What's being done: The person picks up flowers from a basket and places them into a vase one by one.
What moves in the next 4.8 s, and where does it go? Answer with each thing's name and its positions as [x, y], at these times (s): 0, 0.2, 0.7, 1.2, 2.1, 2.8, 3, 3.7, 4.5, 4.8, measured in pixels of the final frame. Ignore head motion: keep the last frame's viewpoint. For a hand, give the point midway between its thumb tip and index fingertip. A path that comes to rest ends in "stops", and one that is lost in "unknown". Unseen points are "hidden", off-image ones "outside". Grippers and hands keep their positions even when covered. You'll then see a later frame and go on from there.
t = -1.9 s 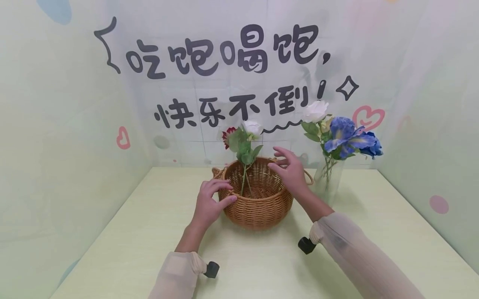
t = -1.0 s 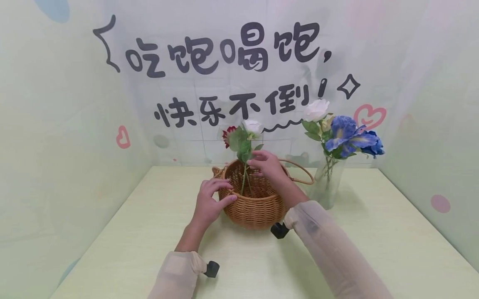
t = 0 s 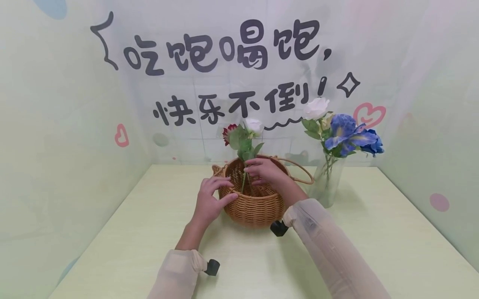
pale pink rose with leafy stem: [250, 147] [250, 147] [250, 147] [252, 147] [251, 149] [251, 150] [252, 151] [253, 150] [251, 134] [252, 134]

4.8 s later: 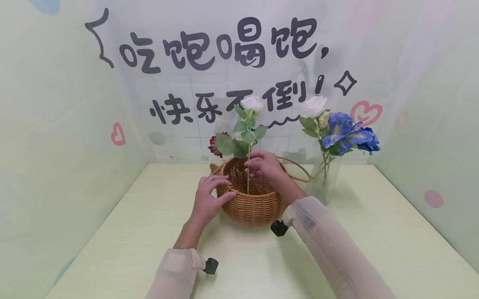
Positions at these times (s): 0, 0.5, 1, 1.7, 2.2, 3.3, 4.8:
pale pink rose with leafy stem: [250, 132] [250, 128] [249, 120] [262, 116] [270, 107] [324, 92] [390, 80]
right hand: [241, 158] [241, 157] [242, 155] [249, 151] [255, 144] [294, 130] [347, 123]

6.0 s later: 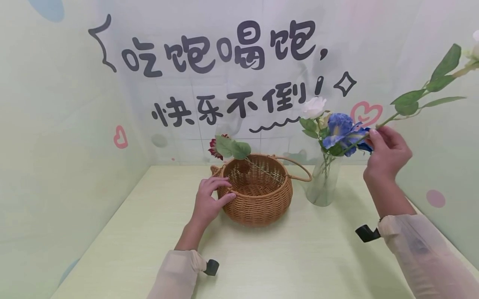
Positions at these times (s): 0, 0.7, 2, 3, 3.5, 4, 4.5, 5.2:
pale pink rose with leafy stem: [425, 91] [413, 101] [393, 106] [384, 120] [383, 124] [380, 124] stops
right hand: [366, 126] [354, 132] [348, 134] [345, 143] [344, 144] [343, 146] [333, 159] [314, 157]

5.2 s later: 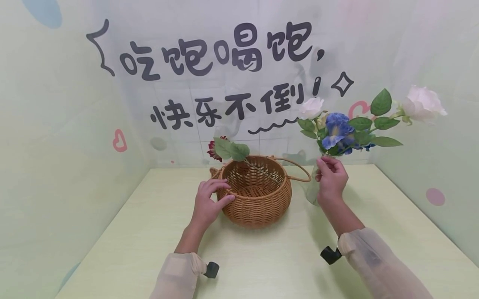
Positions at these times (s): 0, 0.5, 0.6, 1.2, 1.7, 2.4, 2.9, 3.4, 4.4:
dark red flower with leafy stem: [233, 150] [233, 150] [233, 150] [233, 150] [233, 150] [232, 151] [232, 149] [246, 134] [262, 119]
right hand: [312, 158] [289, 151] [284, 150] [263, 149] [252, 151] [248, 164] [249, 169] [250, 161] [253, 152]

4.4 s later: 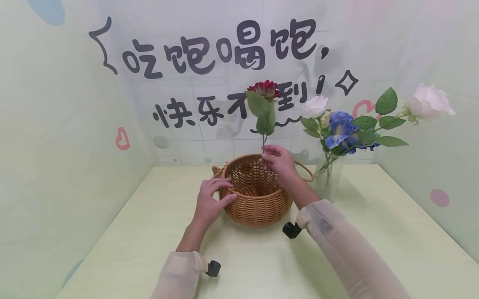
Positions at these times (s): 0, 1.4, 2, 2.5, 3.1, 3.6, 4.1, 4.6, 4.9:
dark red flower with leafy stem: [265, 118] [316, 109] [341, 107] [357, 99] [367, 87] [371, 87] [358, 98] [353, 103] [350, 104]
right hand: [255, 151] [286, 143] [306, 142] [323, 131] [333, 120] [336, 118] [330, 129] [329, 132] [328, 133]

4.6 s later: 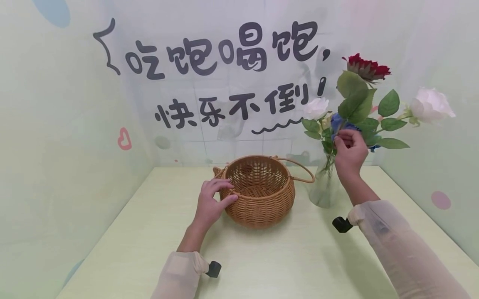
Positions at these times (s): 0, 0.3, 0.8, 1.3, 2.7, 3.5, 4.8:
dark red flower with leafy stem: [355, 105] [351, 105] [337, 107] [333, 110] [322, 118] [315, 122] hidden
right hand: [330, 134] [329, 135] [324, 140] [323, 143] [321, 148] [317, 149] unknown

